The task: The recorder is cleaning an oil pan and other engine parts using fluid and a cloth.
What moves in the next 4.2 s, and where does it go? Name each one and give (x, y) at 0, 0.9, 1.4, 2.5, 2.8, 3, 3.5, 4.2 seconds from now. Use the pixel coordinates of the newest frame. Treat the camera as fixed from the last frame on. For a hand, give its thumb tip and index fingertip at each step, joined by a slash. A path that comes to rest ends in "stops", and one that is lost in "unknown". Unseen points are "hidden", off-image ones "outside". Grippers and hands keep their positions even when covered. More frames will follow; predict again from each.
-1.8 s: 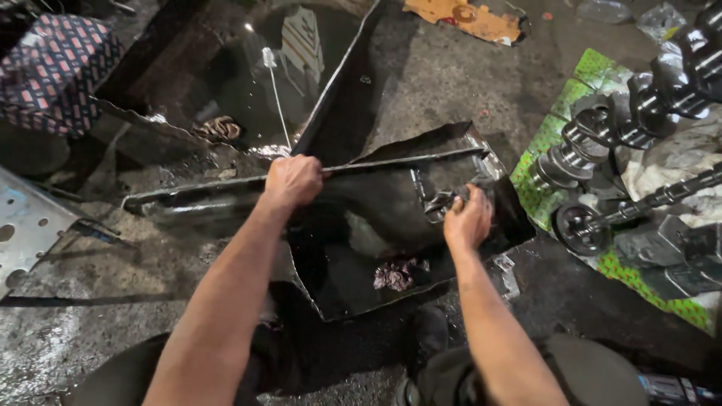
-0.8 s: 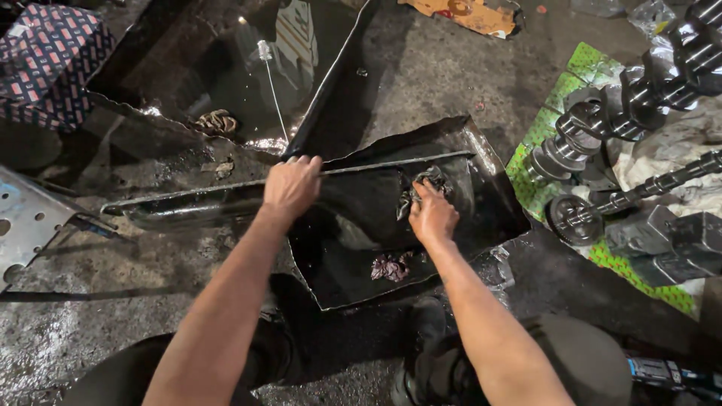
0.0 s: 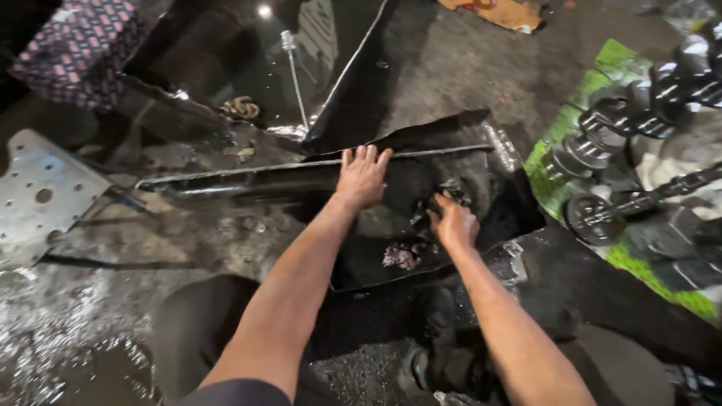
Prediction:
long dark metal oil pan: (338, 186) (339, 188) (329, 190) (333, 202) (339, 199) (328, 211) (336, 217) (328, 219)
dirty grey rag: (438, 203) (430, 208) (435, 205) (427, 213) (434, 219) (446, 217) (397, 298) (398, 279)
left hand: (385, 188)/(388, 149) (381, 193)/(387, 152) (353, 220)/(344, 194) (342, 268)/(341, 274) (345, 263)/(344, 250) (338, 263)/(340, 251) (346, 263)/(347, 261) (345, 275)/(344, 274)
right hand: (431, 213)/(435, 194) (426, 213)/(431, 193) (428, 215)/(431, 194) (416, 230)/(422, 210) (440, 217)/(451, 207) (463, 209)/(463, 210) (391, 292)/(388, 294) (371, 279)/(385, 272)

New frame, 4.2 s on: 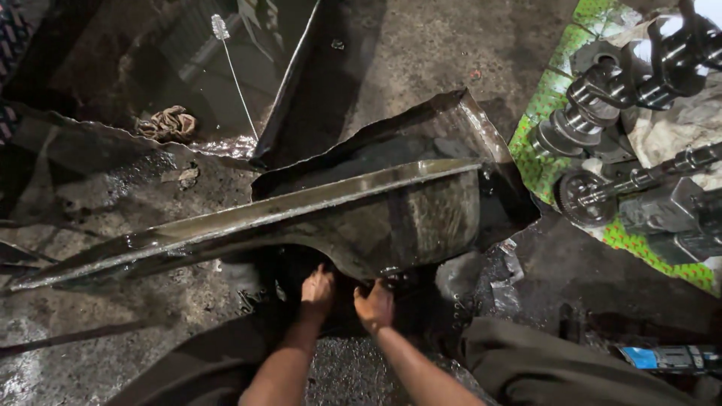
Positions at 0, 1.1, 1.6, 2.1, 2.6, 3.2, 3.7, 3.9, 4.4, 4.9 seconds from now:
long dark metal oil pan: (302, 223) (302, 203) (296, 218) (306, 228) (306, 223) (300, 223) (289, 218) (294, 215) (298, 214) (319, 196)
dirty grey rag: (386, 282) (385, 266) hidden hidden hidden hidden hidden hidden hidden hidden
left hand: (329, 279)/(329, 278) (332, 263)/(322, 252) (325, 277)/(325, 264) (307, 265)/(302, 257) (329, 268)/(326, 270) (333, 279)/(326, 271) (322, 261)/(304, 245) (326, 264)/(307, 243) (370, 201)/(359, 175) (352, 164)/(350, 166)
right hand: (356, 286)/(372, 276) (371, 272)/(375, 266) (382, 268)/(392, 257) (381, 265)/(389, 250) (371, 265)/(373, 253) (380, 265)/(383, 253) (396, 243)/(395, 243) (402, 240)/(395, 239) (396, 244)/(386, 233) (399, 237)/(393, 237)

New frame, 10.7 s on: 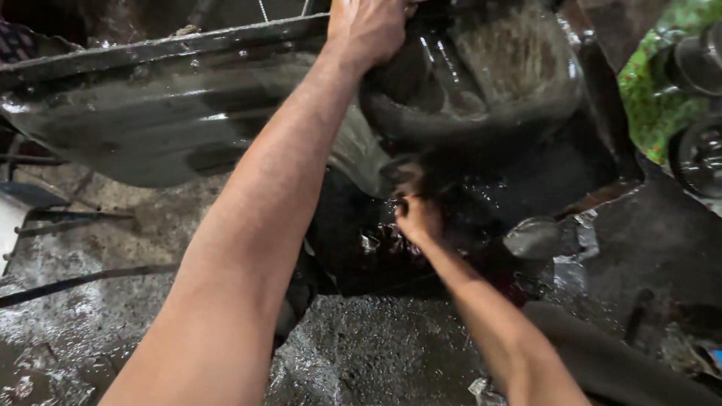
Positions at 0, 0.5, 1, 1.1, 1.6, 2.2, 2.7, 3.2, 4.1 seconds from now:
long dark metal oil pan: (327, 101) (324, 104) (322, 106) (324, 106) (324, 105) (314, 104) (312, 108) (318, 128) (344, 140)
flat wide brush with metal ferrule: (406, 180) (393, 191) hidden hidden hidden hidden hidden (406, 209) (418, 186)
right hand: (398, 205)/(402, 199) (365, 203)/(373, 196) (355, 200)/(365, 186) (376, 206)/(385, 192) (340, 197)/(351, 178) (357, 213)/(363, 207) (377, 215)/(384, 223) (383, 217)/(387, 218) (412, 187)/(421, 178)

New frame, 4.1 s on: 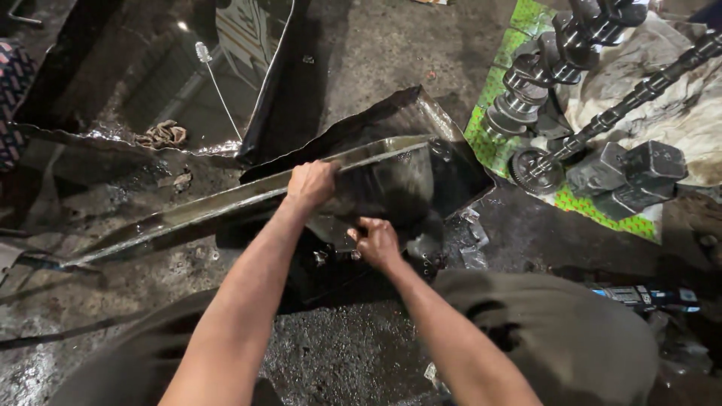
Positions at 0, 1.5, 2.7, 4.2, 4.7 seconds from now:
long dark metal oil pan: (293, 203) (276, 188) (287, 181) (280, 213) (280, 211)
flat wide brush with metal ferrule: (354, 230) (380, 163) (363, 156) (343, 122) (356, 133)
left hand: (328, 179)/(335, 173) (346, 142)/(337, 146) (278, 141)/(262, 151) (261, 158)/(243, 172) (270, 155)/(251, 170)
right hand: (350, 231)/(356, 224) (380, 180)/(389, 185) (367, 162)/(378, 169) (346, 127)/(358, 134) (354, 143)/(365, 150)

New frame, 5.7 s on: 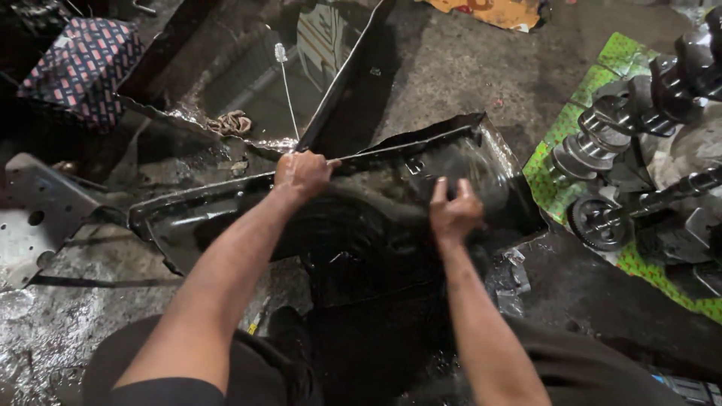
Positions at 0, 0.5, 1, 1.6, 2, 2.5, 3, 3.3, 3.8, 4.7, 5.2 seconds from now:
long dark metal oil pan: (327, 209) (322, 208) (315, 207) (318, 200) (311, 205) (308, 210) (308, 208) (309, 207) (303, 206) (304, 211) (309, 216)
flat wide brush with metal ferrule: (449, 176) (479, 174) (474, 191) (478, 184) (427, 187) (424, 196) (425, 196) (426, 195) (425, 196) (434, 198) (418, 192)
left hand: (338, 162)/(318, 175) (334, 162)/(308, 174) (329, 160)/(303, 169) (326, 152)/(304, 154) (327, 159)/(306, 155) (330, 165)/(311, 163) (332, 164)/(313, 162) (333, 163)/(315, 162) (333, 167)/(318, 167) (333, 175)/(318, 172) (334, 185)/(325, 185)
right hand: (444, 177)/(454, 185) (479, 183)/(499, 180) (473, 195)/(488, 198) (469, 192)/(482, 197) (427, 196)/(435, 192) (426, 206)/(432, 197) (427, 207)/(433, 198) (427, 207)/(433, 199) (427, 209)/(433, 201) (435, 207)/(440, 203) (415, 203)/(421, 210)

